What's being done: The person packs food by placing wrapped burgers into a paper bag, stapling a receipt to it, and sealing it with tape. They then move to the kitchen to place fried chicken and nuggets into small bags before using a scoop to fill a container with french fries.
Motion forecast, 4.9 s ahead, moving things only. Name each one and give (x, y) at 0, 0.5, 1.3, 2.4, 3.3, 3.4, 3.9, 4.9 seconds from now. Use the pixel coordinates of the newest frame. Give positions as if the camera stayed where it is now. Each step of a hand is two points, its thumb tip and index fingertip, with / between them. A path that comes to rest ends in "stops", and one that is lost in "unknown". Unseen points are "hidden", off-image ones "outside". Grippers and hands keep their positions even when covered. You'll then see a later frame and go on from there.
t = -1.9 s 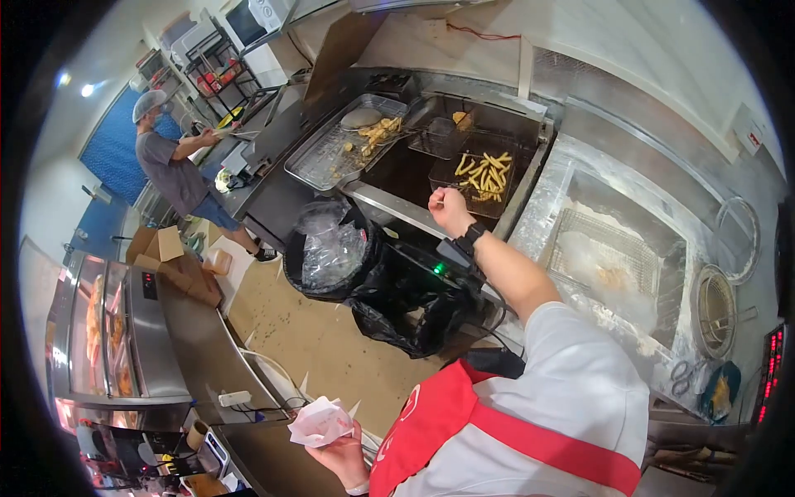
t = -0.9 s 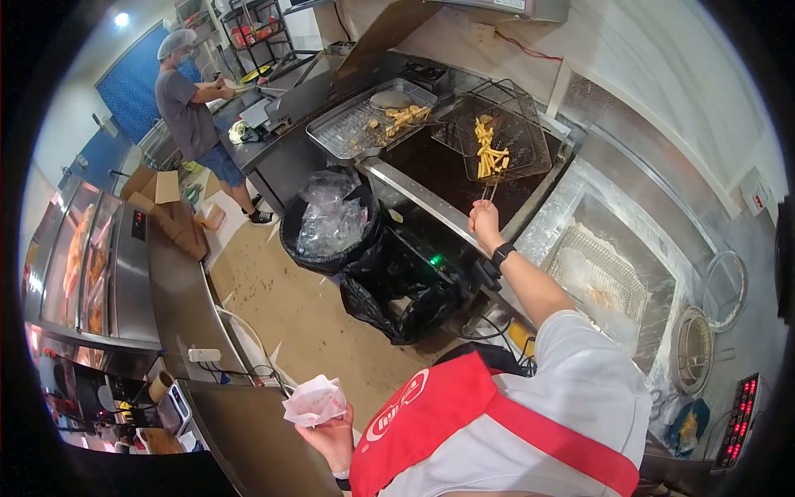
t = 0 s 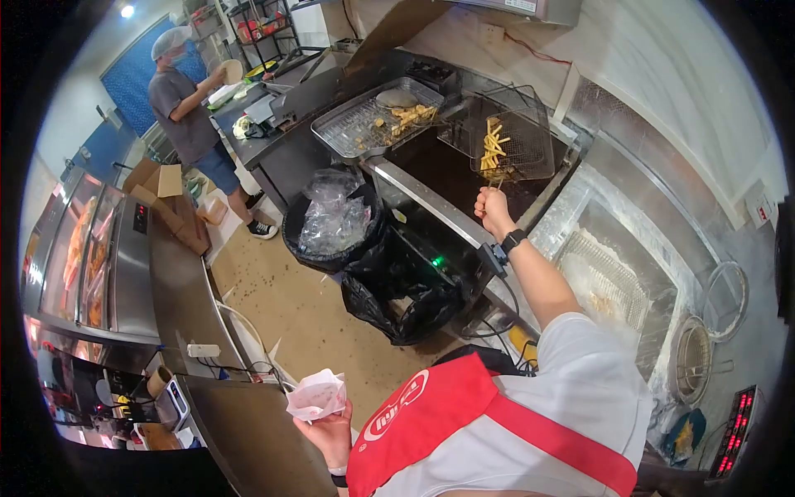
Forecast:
wire fryer basket: (512, 143) (520, 165) (518, 158) (528, 153) (535, 156) (531, 150) (525, 161) (523, 172)
white paper fry bag: (316, 396) (315, 391) (313, 397) (318, 398) (325, 396) (323, 397) (322, 395) (315, 413)
batch of french fries: (493, 147) (500, 175) (502, 160) (502, 164) (504, 161) (505, 160) (507, 170) (505, 186)
left hand: (293, 409)/(305, 388) (290, 404)/(303, 384) (289, 409)/(301, 386) (294, 411)/(307, 390) (302, 409)/(314, 387) (300, 407)/(312, 387) (297, 412)/(310, 391) (287, 428)/(302, 405)
right hand: (483, 188)/(483, 189) (494, 196)/(493, 196) (523, 125)/(530, 128) (522, 142)/(529, 146) (511, 135)/(515, 137) (525, 141)/(532, 144) (517, 147)/(525, 148) (530, 144)/(539, 146)

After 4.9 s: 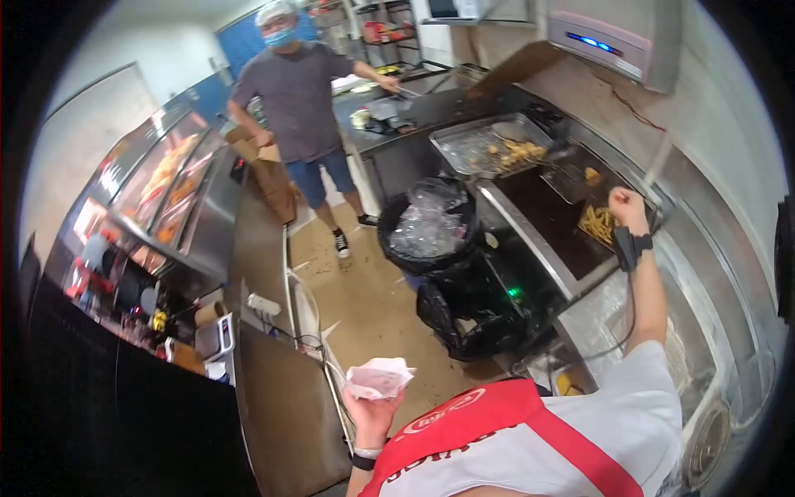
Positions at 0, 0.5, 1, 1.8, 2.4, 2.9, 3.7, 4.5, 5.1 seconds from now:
wire fryer basket: (611, 217) (606, 225) (608, 225) outside hidden hidden outside (631, 204) hidden
white paper fry bag: (378, 378) (362, 424) outside outside outside hidden outside (426, 495) (415, 486)
batch of french fries: (596, 224) (595, 243) (610, 241) outside outside outside stops
left hand: (345, 382)/(367, 367) (329, 435)/(349, 415) outside outside unknown
right hand: (621, 195)/(628, 198) (616, 199)/(624, 202) (619, 199)/(627, 203) outside outside outside outside (612, 177)/(615, 180) (575, 179)/(572, 176)

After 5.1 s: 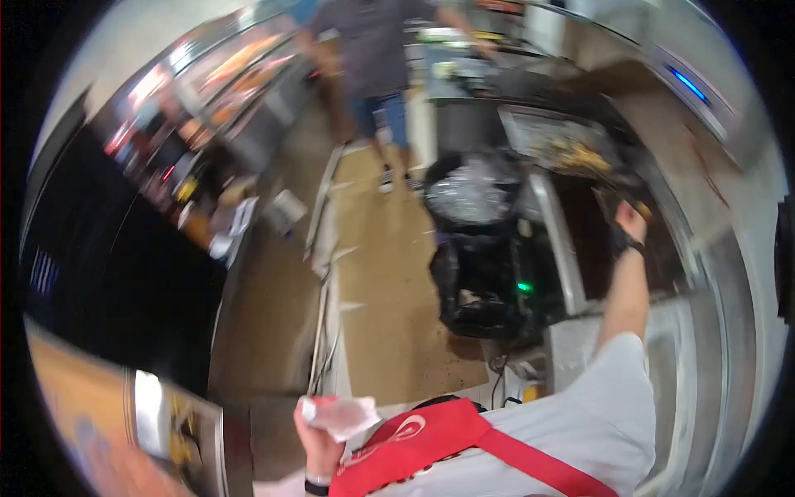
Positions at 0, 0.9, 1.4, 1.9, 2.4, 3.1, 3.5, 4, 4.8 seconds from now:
white paper fry bag: (339, 416) outside outside outside (187, 489) (173, 470) (171, 472) (172, 489) outside
metal fry scoop: hidden (186, 452) (185, 435) (174, 431) (148, 438) (128, 420) (126, 442) (91, 418) (204, 450)
batch of french fries: (179, 446) (179, 446) (165, 443) (157, 437) (128, 445) (139, 453) (151, 462) (158, 480) outside
left hand: (301, 405)/(319, 403) outside outside outside outside/(193, 494) (181, 490)/(179, 472) (177, 489)/(175, 471) outside/(173, 487) outside
right hand: (625, 204)/(622, 199) (181, 427)/(182, 423) (185, 422)/(185, 413) (171, 416)/(170, 406) (146, 423)/(147, 417) (142, 423)/(142, 412) (134, 435)/(132, 428) (108, 428)/(110, 419) (199, 442)/(197, 436)

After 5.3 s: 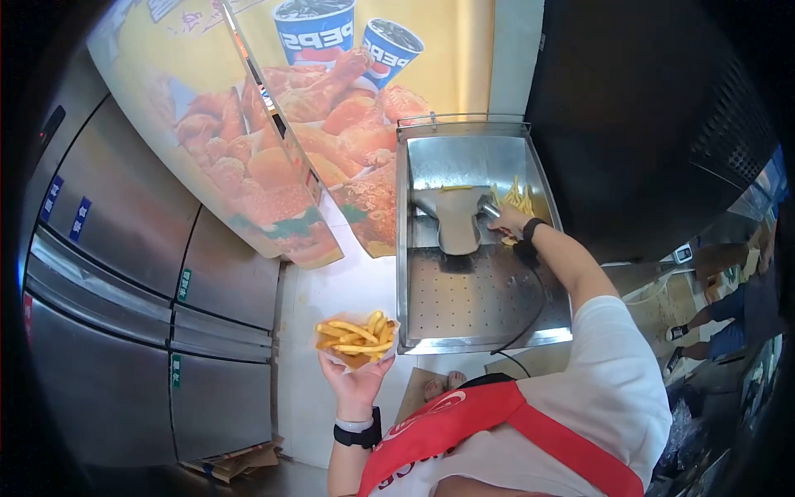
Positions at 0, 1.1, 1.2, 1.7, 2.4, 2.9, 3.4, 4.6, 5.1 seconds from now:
white paper fry bag: (356, 342) (438, 273) (441, 272) (304, 315) (249, 240) (294, 171) (317, 152) (286, 97) (396, 60)
metal fry scoop: (455, 217) (445, 134) (450, 123) (473, 250) (442, 223) (409, 197) (409, 197) hidden hidden
batch of french fries: (356, 337) (443, 238) (447, 241) (304, 314) (250, 236) (299, 170) (320, 153) (288, 95) (398, 59)
printed curtain panel with Pepsi cups: (366, 99) (366, 99) (366, 99) (366, 99) (366, 99) (338, 69) (373, 55) (437, 74) (437, 74)
left hand: (318, 342)/(351, 318) (404, 286)/(430, 272) (405, 284)/(434, 271) (276, 308)/(309, 296) (232, 223)/(254, 222) (293, 160)/(311, 170) (328, 137)/(336, 154) (286, 92)/(296, 91) (396, 54)/(403, 56)
right hand: (490, 231)/(499, 228) (518, 169)/(533, 166) (521, 167)/(535, 163) (495, 270)/(507, 271) (235, 130)/(231, 134) (321, 219)/(327, 224) (329, 325)/(326, 332) (404, 95)/(405, 99) (421, 51)/(424, 53)

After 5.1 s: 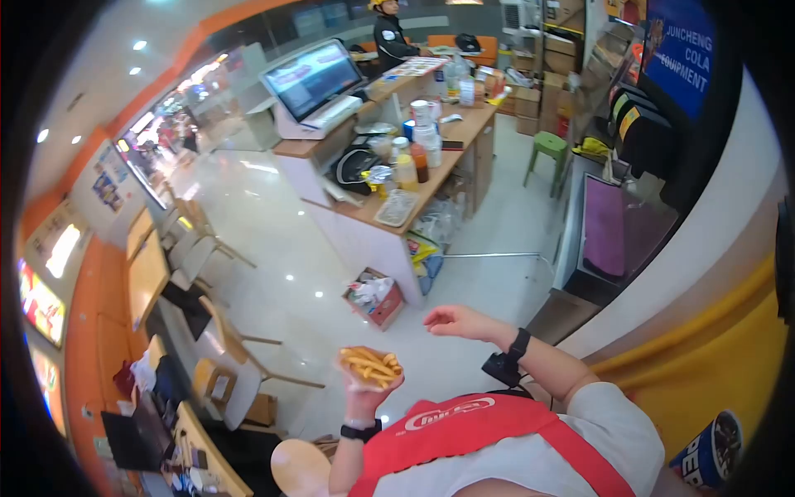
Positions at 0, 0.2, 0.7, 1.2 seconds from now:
white paper fry bag: (369, 369) (410, 274) (480, 164) (517, 111)
batch of french fries: (370, 365) (409, 273) (480, 164) (517, 112)
left hand: (348, 356)/(371, 352) (396, 267)/(420, 263) (469, 160)/(487, 161) (506, 112)/(521, 112)
right hand: (431, 331)/(425, 323) (442, 285)/(435, 259) (476, 169)/(484, 153) (524, 111)/(527, 109)

